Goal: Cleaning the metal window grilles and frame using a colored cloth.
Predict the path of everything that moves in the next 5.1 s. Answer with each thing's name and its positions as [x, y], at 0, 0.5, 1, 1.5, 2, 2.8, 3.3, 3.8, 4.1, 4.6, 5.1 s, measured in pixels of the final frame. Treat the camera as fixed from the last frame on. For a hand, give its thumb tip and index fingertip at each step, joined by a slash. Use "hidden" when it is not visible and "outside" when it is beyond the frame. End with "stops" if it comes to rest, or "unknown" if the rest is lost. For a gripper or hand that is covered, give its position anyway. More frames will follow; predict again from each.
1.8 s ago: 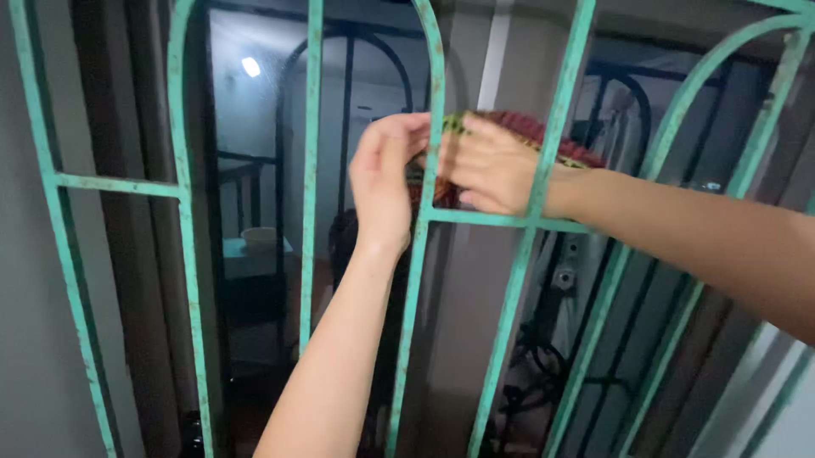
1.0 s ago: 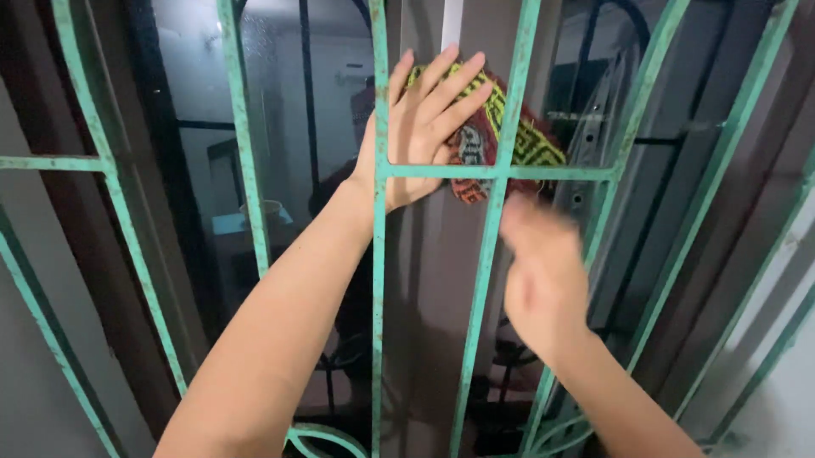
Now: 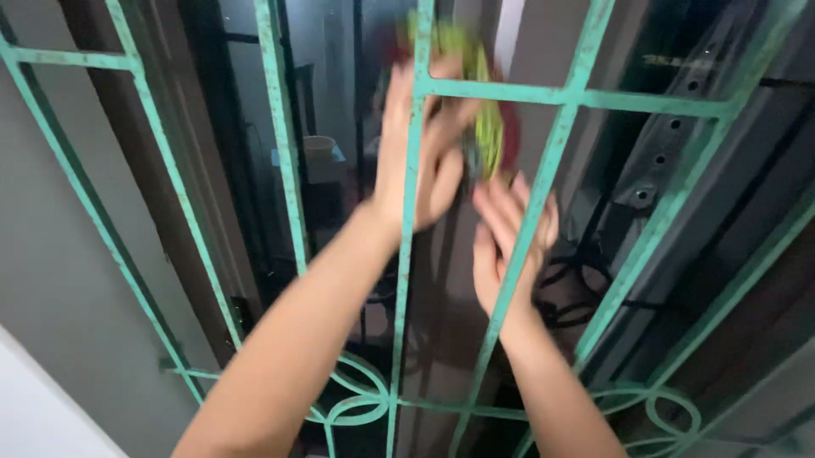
multicolored patterned cloth: [458, 95] [423, 109] [417, 172] [388, 91] [300, 222] [302, 281] [387, 215] [362, 304] [336, 370] [361, 383] [320, 363]
left hand: [450, 142]/[483, 91] [485, 142]/[442, 74] [456, 194]/[429, 139] [438, 107]/[396, 55] [336, 181]/[288, 191] [306, 246]/[291, 260] [414, 250]/[410, 209] [382, 327]/[360, 313] [338, 383]/[310, 378] [375, 393]/[353, 360] [363, 389]/[337, 362]
right hand: [484, 224]/[478, 195] [493, 195]/[504, 160] [492, 198]/[493, 164] [490, 192]/[505, 151] [457, 206]/[444, 178] [456, 206]/[439, 193] [454, 208]/[440, 188] [471, 255]/[452, 246] [487, 326]/[494, 292] [402, 353]/[436, 304] [417, 327]/[428, 291]

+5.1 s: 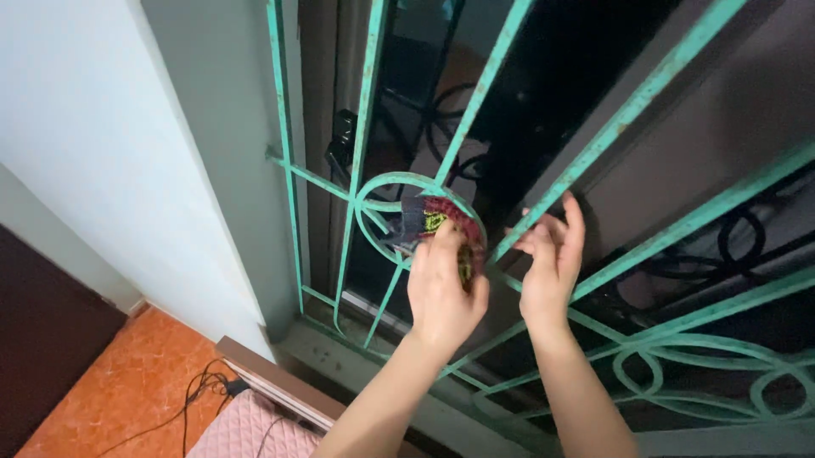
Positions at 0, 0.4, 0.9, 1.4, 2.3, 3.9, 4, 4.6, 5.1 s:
multicolored patterned cloth: [439, 232] [402, 291] [369, 205] [381, 162] [422, 261] [519, 3] outside [396, 147] [411, 189]
left hand: [474, 272]/[461, 236] [394, 273]/[378, 259] [405, 223]/[387, 186] [419, 180]/[400, 149] [392, 270]/[391, 256] [424, 180]/[426, 184] [421, 182]/[422, 184] [421, 186]/[424, 180] [408, 294]/[413, 283]
right hand: [543, 230]/[567, 197] [520, 218]/[522, 194] [516, 209]/[486, 213] [504, 223]/[476, 229] [510, 235]/[496, 218] [559, 20]/outside outside [407, 154]/[398, 135] [425, 206]/[400, 189]

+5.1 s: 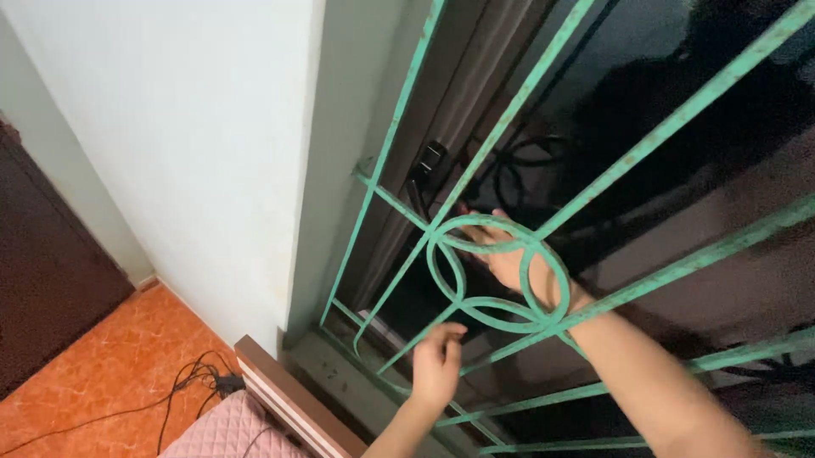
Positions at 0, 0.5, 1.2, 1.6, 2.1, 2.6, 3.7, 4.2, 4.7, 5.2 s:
multicolored patterned cloth: [471, 225] [471, 227] [478, 209] [436, 285] [490, 301] [571, 255] [531, 371] [666, 258] [556, 325] [527, 330]
left hand: [450, 335]/[456, 324] [493, 245]/[459, 218] [488, 230]/[468, 208] [443, 274]/[423, 271] [513, 326]/[527, 306] [553, 305]/[576, 285] [518, 378]/[510, 365] [677, 294]/[710, 275] [574, 353]/[598, 343] [562, 358]/[593, 349]
right hand: [481, 245]/[460, 223] [528, 237]/[520, 213] [568, 316]/[555, 292] [563, 398]/[568, 375] [498, 371]/[522, 336] [480, 377]/[514, 348] [547, 412]/[546, 388] [543, 402]/[547, 374] [552, 397]/[565, 368] [565, 385]/[564, 365]

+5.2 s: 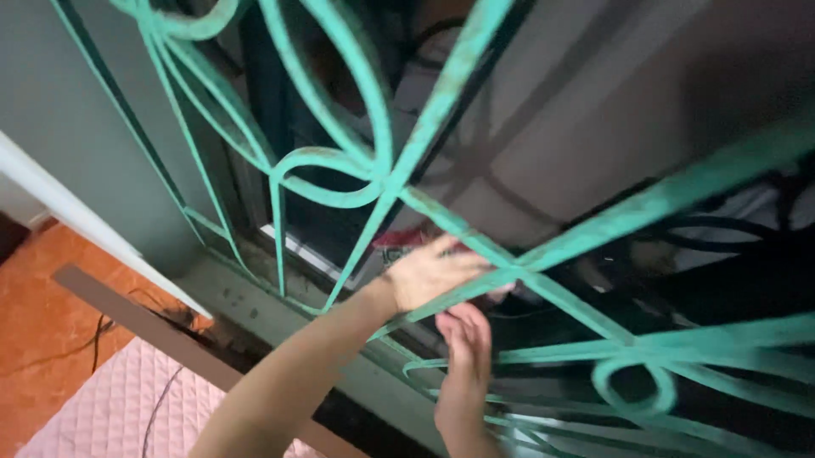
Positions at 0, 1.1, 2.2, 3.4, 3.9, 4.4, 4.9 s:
multicolored patterned cloth: [420, 254] [374, 301] [358, 309] [307, 330] [343, 266] [329, 270] [284, 242]
left hand: [467, 290]/[506, 274] [335, 342]/[336, 318] [395, 311]/[398, 298] [294, 330]/[300, 328] [277, 306]/[277, 291] [280, 298]/[278, 287] [276, 289]/[272, 278]
right hand: [461, 326]/[468, 299] [411, 289]/[390, 278] [410, 319]/[403, 308] [314, 339]/[325, 315] [351, 272]/[358, 265] [332, 275]/[332, 259] [294, 255]/[285, 233]

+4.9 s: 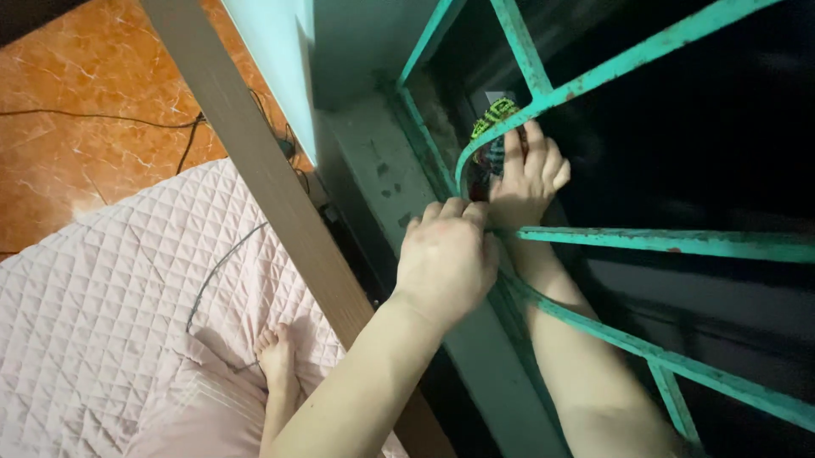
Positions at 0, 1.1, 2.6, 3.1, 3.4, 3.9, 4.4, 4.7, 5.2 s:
multicolored patterned cloth: [497, 140] [514, 328] [679, 265] hidden [675, 129] outside [537, 96] hidden [609, 50]
left hand: [486, 245]/[481, 216] [533, 294]/[505, 270] [699, 265]/[671, 208] unknown
right hand: [498, 170]/[512, 127] [532, 333]/[525, 325] [592, 315]/[580, 293] [597, 301]/[567, 300] [568, 358]/[572, 312] [595, 308]/[565, 296] [575, 312]/[554, 302] [572, 309]/[555, 299] [546, 316]/[538, 312]

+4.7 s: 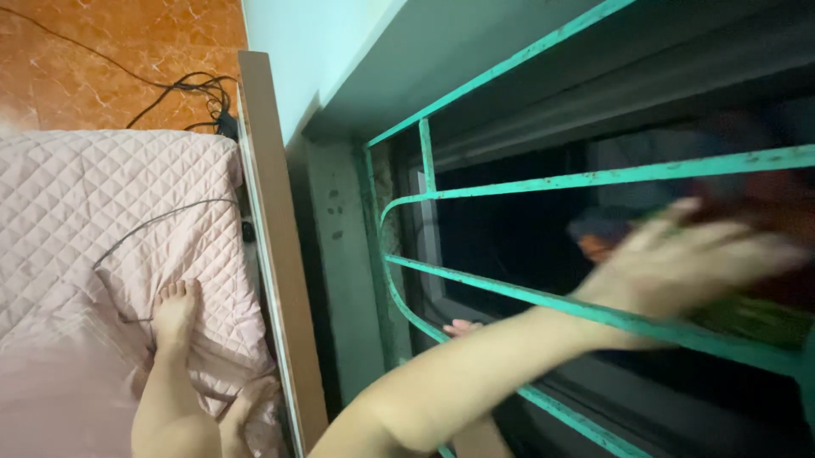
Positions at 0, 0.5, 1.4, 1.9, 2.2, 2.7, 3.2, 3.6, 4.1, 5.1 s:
multicolored patterned cloth: [713, 248] [517, 195] outside outside [599, 200] [457, 197] [569, 248] [441, 249] [571, 349] [512, 317]
left hand: [704, 308]/[759, 245] [543, 218]/[529, 193] outside outside [612, 216]/[589, 173] [465, 208]/[446, 195] [567, 260]/[532, 227] [459, 242]/[435, 243] [557, 361]/[576, 315] [502, 333]/[506, 296]
right hand: [462, 334]/[454, 326] [444, 335]/[440, 332] [473, 338]/[467, 327] [550, 412]/[524, 382] [523, 375]/[497, 348] [480, 336]/[471, 328] [489, 339]/[474, 327] [485, 335]/[473, 325] [479, 335]/[467, 323] [487, 336]/[483, 325]

